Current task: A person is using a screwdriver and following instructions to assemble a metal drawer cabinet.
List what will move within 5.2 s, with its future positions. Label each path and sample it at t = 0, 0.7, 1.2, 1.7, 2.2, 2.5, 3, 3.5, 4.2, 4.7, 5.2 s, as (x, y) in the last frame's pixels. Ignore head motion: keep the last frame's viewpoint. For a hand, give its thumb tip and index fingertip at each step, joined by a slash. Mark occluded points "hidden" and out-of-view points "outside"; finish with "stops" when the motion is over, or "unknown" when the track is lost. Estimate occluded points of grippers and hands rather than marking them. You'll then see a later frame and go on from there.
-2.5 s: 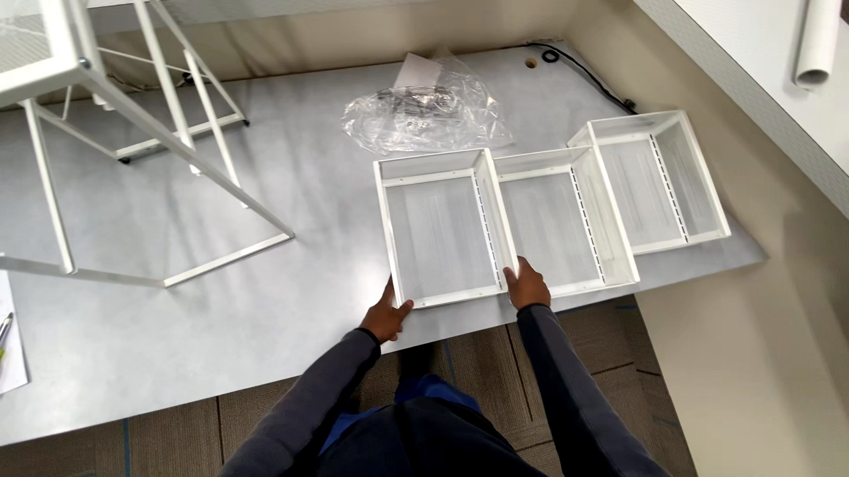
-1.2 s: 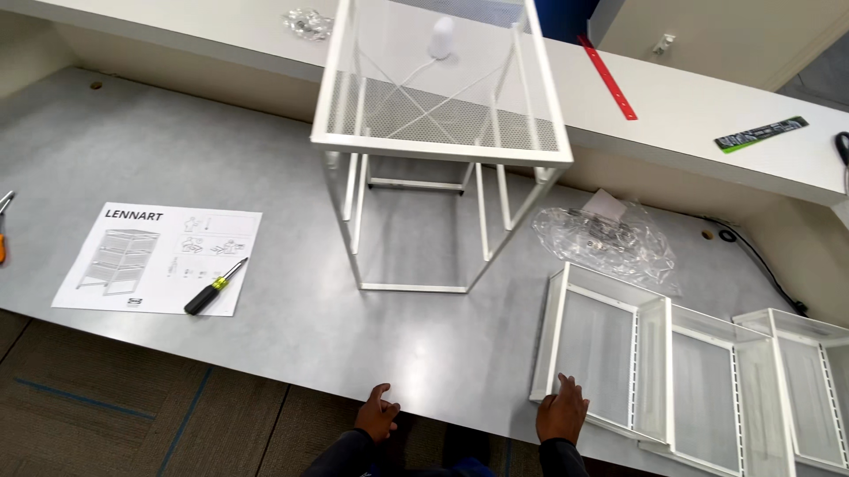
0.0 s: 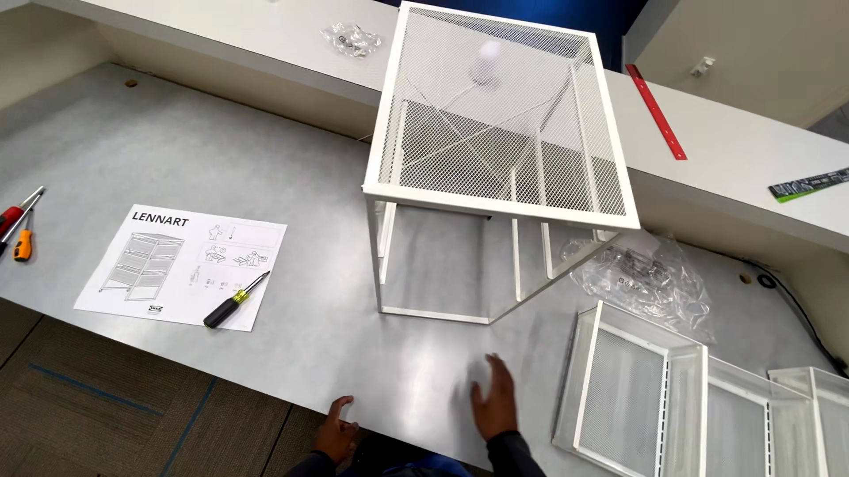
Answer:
white metal cabinet frame with mesh top: (484, 166) (484, 166) (490, 170) (466, 192) (420, 175) (386, 157) (352, 151) (426, 176) (394, 163) stops
black and yellow-green screwdriver: (237, 299) (237, 299) (237, 299) (237, 299) (237, 299) (237, 299) (237, 299) (237, 299) (248, 289) (244, 285) (289, 313)
left hand: (360, 422)/(356, 395) (359, 401)/(358, 398) (348, 217)/(351, 211) (355, 84)/(387, 84) (293, 95)/(323, 127) (243, 152)/(275, 179) (243, 231)/(259, 212) (274, 335)/(271, 323) (250, 320)/(241, 301) (248, 311)/(237, 300) (279, 341)/(287, 332)
right hand: (481, 384)/(493, 355) (375, 298)/(405, 254) (365, 259)/(378, 263) (391, 284)/(401, 268) (447, 297)/(445, 294) (463, 270)/(457, 286) (486, 276)/(469, 279) (456, 318)/(474, 309) (470, 317)/(483, 308) (486, 300)/(483, 297) (477, 331)/(498, 322)

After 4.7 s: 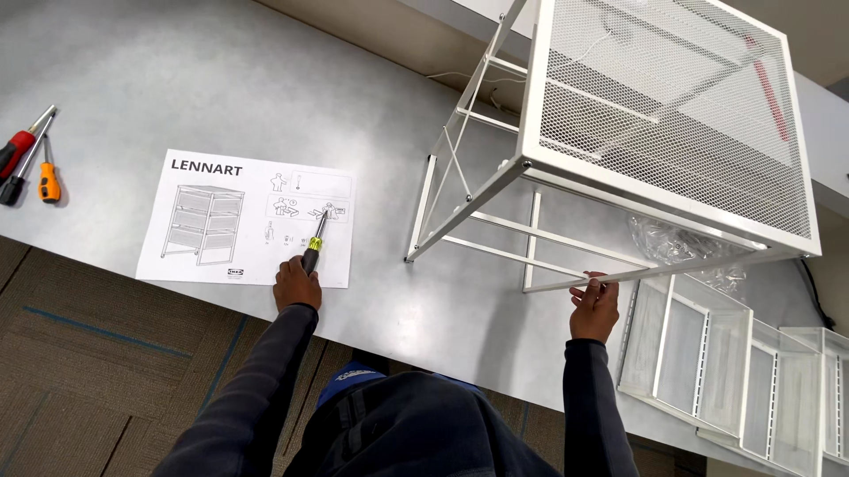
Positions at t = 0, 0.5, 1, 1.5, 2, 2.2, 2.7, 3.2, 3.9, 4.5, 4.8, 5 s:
black and yellow-green screwdriver: (314, 245) (378, 279) (466, 311) (524, 301) (512, 291) (509, 294) (506, 294) (508, 295) (516, 295) (518, 298) stops
left hand: (314, 271)/(301, 259) (364, 306)/(365, 295) (449, 344)/(454, 319) (470, 350)/(490, 317) (476, 401)/(485, 340) (472, 406)/(466, 318) (474, 402)/(482, 351) (481, 401)/(491, 354) (489, 400)/(495, 354) (503, 388)/(492, 373) (503, 369)/(487, 386) (497, 356)/(484, 383)
right hand: (598, 279)/(591, 275) (562, 301)/(580, 293) (449, 323)/(441, 304) (505, 322)/(482, 310) (504, 313)/(466, 319) (506, 312)/(463, 322) (503, 312)/(460, 319) (507, 311)/(460, 318) (516, 304)/(470, 313) (497, 299)/(465, 308) (510, 277)/(482, 272) (524, 242)/(508, 212)

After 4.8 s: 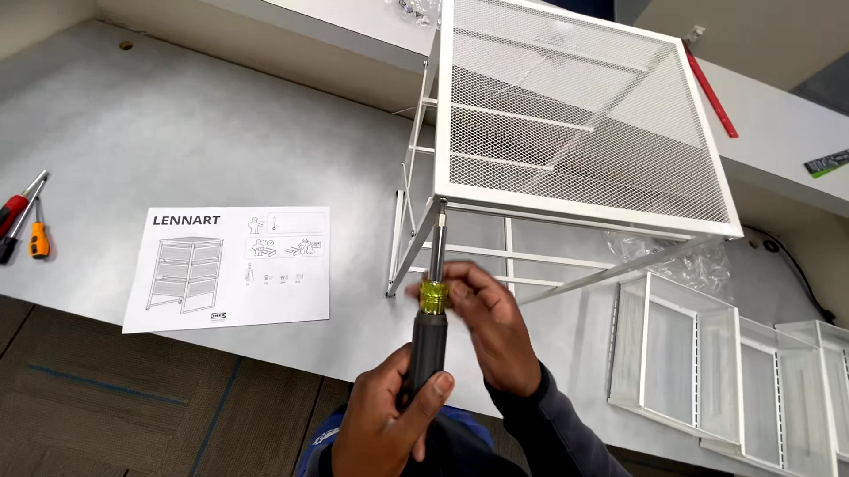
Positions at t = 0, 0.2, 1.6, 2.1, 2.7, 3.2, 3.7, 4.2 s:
white metal cabinet frame with mesh top: (550, 152) (550, 152) (576, 168) (577, 167) (579, 170) (591, 170) (605, 174) (616, 177)
black and yellow-green screwdriver: (432, 301) (429, 296) (416, 290) (420, 292) (421, 298) (428, 297) (453, 327) (452, 324)
left hand: (451, 376)/(441, 396) (446, 363)/(438, 392) (432, 335)/(387, 342) (433, 340)/(403, 329) (437, 332)/(407, 321) (435, 328)/(417, 315) (463, 365)/(440, 350) (465, 360)/(439, 347)
right hand: (451, 286)/(428, 284) (465, 251)/(451, 224) (426, 233)/(401, 221) (422, 238)/(401, 227) (417, 256)/(404, 236) (420, 257)/(406, 233) (438, 254)/(419, 244) (440, 254)/(423, 246)

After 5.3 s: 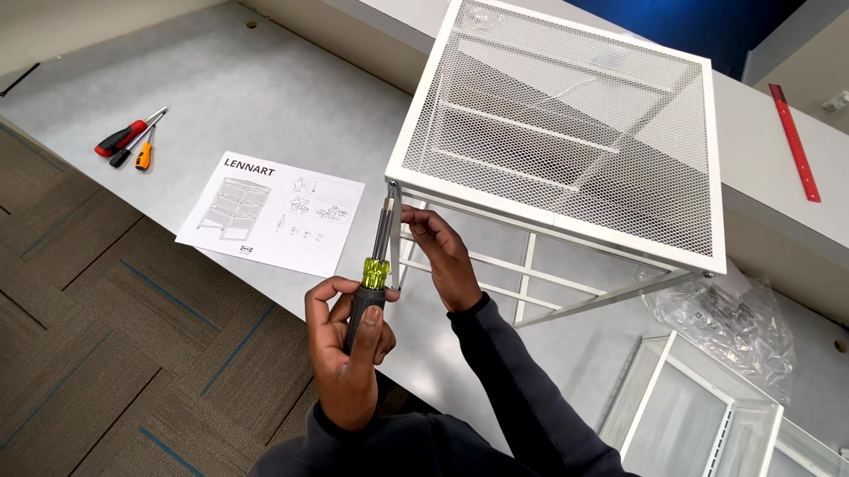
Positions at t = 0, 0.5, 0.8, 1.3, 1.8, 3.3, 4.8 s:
white metal cabinet frame with mesh top: (550, 166) (529, 153) stops
black and yellow-green screwdriver: (374, 276) (367, 272) (353, 257) (345, 226) (333, 212) (321, 190) (316, 177)
left hand: (372, 310)/(359, 299) (384, 313)/(347, 288) (361, 292)/(330, 273) (354, 261)/(315, 236) (310, 228)/(291, 215) (301, 213)/(278, 201) (299, 197)/(279, 184)
right hand: (415, 227)/(401, 219) (412, 235)/(401, 220) (404, 245)/(396, 234) (408, 221)/(400, 206) (395, 170)/(366, 159) (375, 121)/(357, 111) (369, 107)/(356, 102)

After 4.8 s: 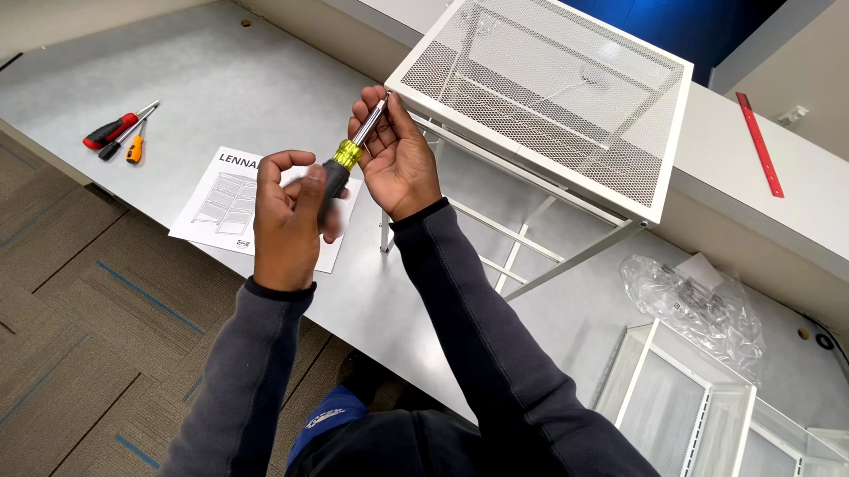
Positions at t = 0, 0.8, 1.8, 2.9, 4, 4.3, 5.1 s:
black and yellow-green screwdriver: (346, 156) (344, 150) (346, 147) (351, 139) (355, 105) (361, 94) (358, 86)
left hand: (332, 174)/(309, 163) (320, 164)/(314, 155) (339, 165)/(317, 141) (354, 167)/(318, 123) (339, 103)/(327, 97) (356, 106)/(333, 74) (355, 101)/(326, 55)
right hand: (391, 95)/(377, 92) (389, 90)/(376, 88) (389, 88)/(377, 85) (391, 80)/(381, 78) (405, 60)/(396, 58) (412, 52)/(405, 50) (418, 50)/(412, 47)

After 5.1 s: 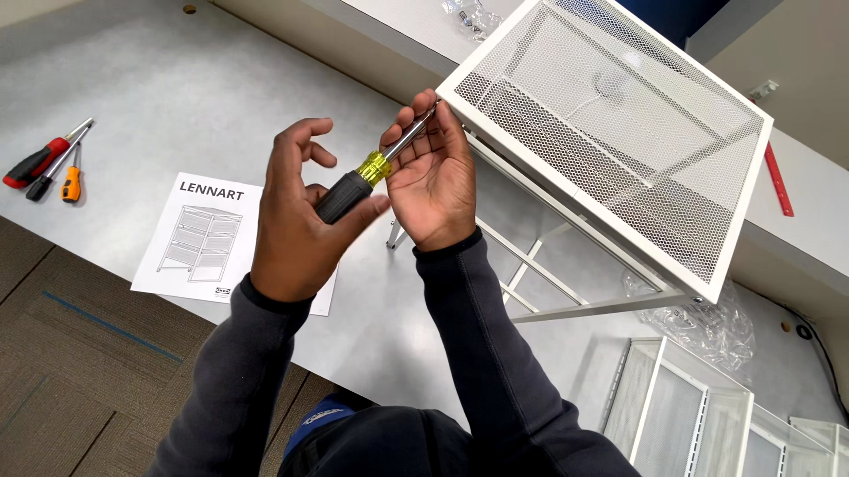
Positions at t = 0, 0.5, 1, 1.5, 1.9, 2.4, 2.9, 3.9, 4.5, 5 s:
black and yellow-green screwdriver: (373, 170) (377, 166) (369, 167) (369, 166) (364, 166) (360, 170) (360, 172) (357, 179) stops
left hand: (371, 190)/(329, 131) (382, 189)/(327, 110) (367, 190)/(324, 128) (366, 186)/(326, 129) (359, 188)/(321, 131) (355, 189)/(316, 136) (354, 191)/(319, 137) (350, 196)/(317, 146) stops
right hand: (438, 106)/(429, 98) (444, 104)/(435, 97) (441, 99)/(440, 97) (445, 104)/(440, 86) (449, 104)/(447, 96) (452, 96)/(443, 97) (454, 105)/(444, 82) (457, 105)/(444, 79) (454, 98)/(449, 92) (455, 104)/(450, 84)

